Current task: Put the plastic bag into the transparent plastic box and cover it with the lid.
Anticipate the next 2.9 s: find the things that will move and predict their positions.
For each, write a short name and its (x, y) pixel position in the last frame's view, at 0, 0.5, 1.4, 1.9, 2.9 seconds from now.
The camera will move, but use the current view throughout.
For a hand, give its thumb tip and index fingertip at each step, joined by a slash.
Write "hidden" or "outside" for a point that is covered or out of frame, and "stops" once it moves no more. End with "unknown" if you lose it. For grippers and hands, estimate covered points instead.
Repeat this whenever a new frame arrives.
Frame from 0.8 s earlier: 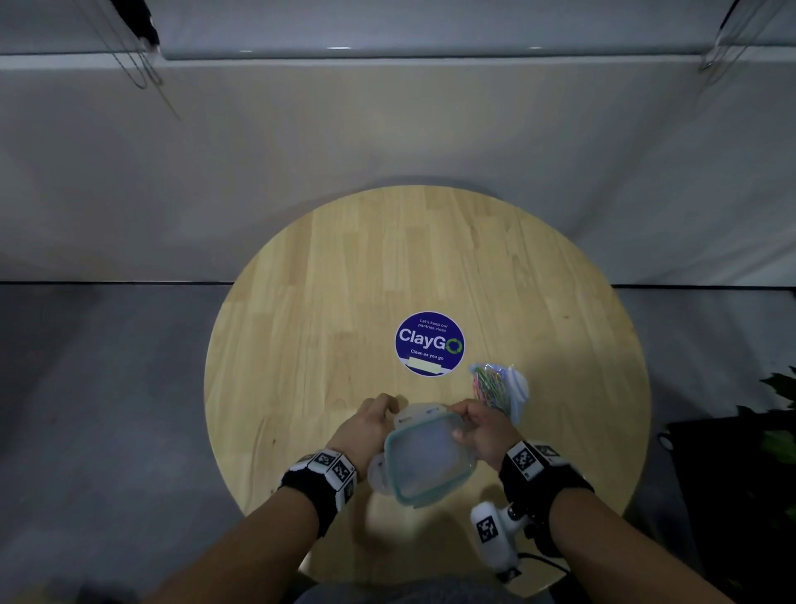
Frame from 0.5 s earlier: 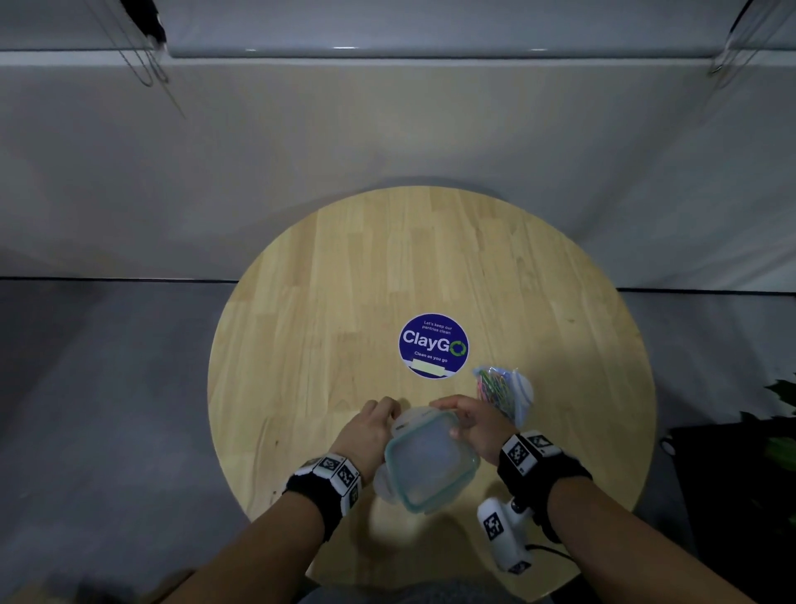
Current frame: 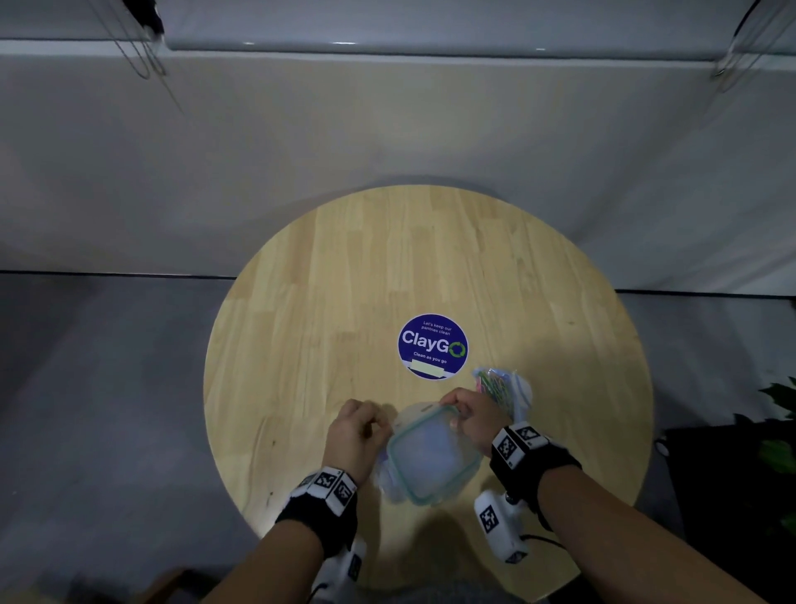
transparent plastic box with green-rimmed lid: (432, 455) (421, 446) (414, 441) (412, 441) (422, 396)
left hand: (386, 431)/(385, 428) (397, 464)/(384, 425) (388, 439)/(366, 426) (386, 442)/(370, 439) (407, 395)/(385, 402)
right hand: (459, 420)/(439, 407) (452, 415)/(434, 403) (433, 416)/(455, 407) (437, 409)/(451, 422) (484, 396)/(492, 383)

